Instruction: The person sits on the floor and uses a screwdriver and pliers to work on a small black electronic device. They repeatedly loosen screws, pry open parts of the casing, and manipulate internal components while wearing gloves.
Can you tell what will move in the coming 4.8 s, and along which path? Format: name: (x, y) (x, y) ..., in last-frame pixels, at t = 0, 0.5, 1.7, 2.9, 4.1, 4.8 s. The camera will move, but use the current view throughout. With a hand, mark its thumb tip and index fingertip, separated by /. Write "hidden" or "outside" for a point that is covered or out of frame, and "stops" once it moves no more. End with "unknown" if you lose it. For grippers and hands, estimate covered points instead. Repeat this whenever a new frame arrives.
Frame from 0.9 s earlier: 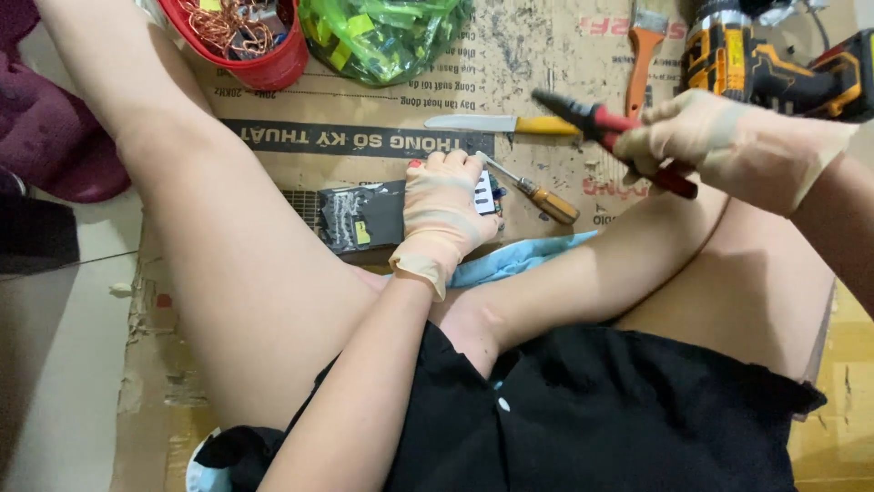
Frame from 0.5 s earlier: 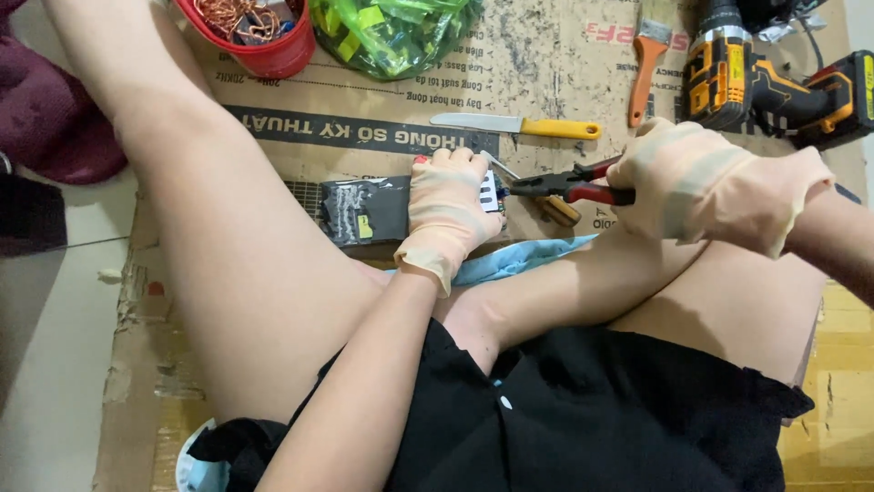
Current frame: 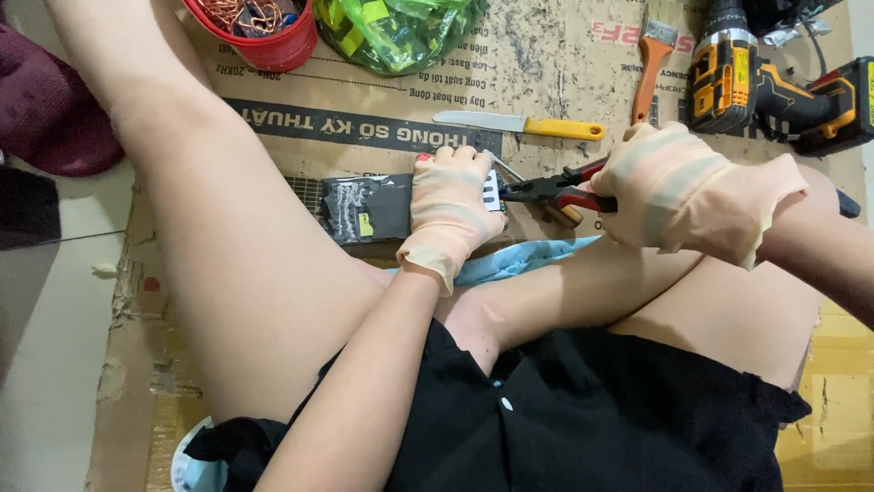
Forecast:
red and black pliers: (567, 187) (570, 201) (563, 213) (560, 211) (562, 230) (549, 248)
right hand: (629, 218)/(621, 207) (634, 218)/(612, 208) (600, 258)/(570, 212) (596, 258)/(569, 208) (575, 215)/(566, 245) (556, 235)/(522, 237)

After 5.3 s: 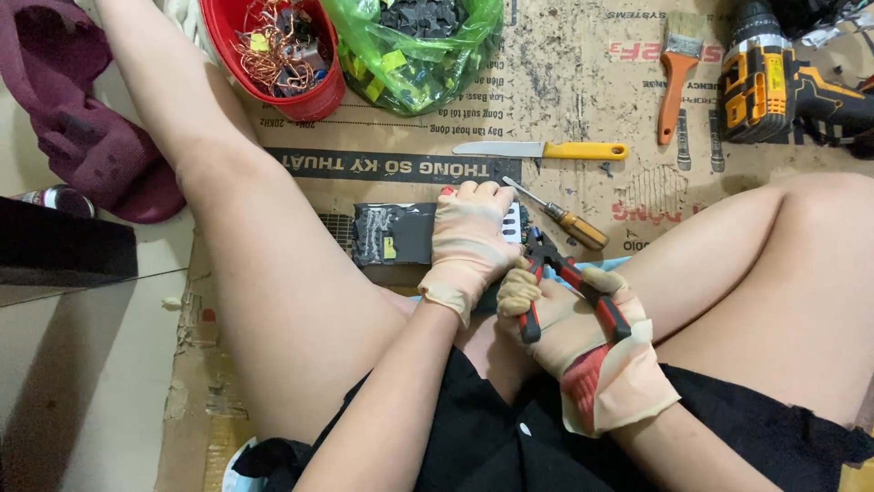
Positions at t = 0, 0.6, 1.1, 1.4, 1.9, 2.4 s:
red and black pliers: (557, 277) (562, 268) (577, 257) (581, 252) (579, 260) (584, 260)
left hand: (513, 243)/(509, 199) (512, 241)/(504, 193) (519, 240)/(502, 183) (507, 223)/(481, 154) (506, 234)/(476, 181) (508, 213)/(492, 174)
right hand: (588, 271)/(530, 259) (560, 277)/(542, 267) (589, 276)/(562, 275) (604, 283)/(579, 273) (620, 270)/(590, 278) (616, 294)/(545, 266)

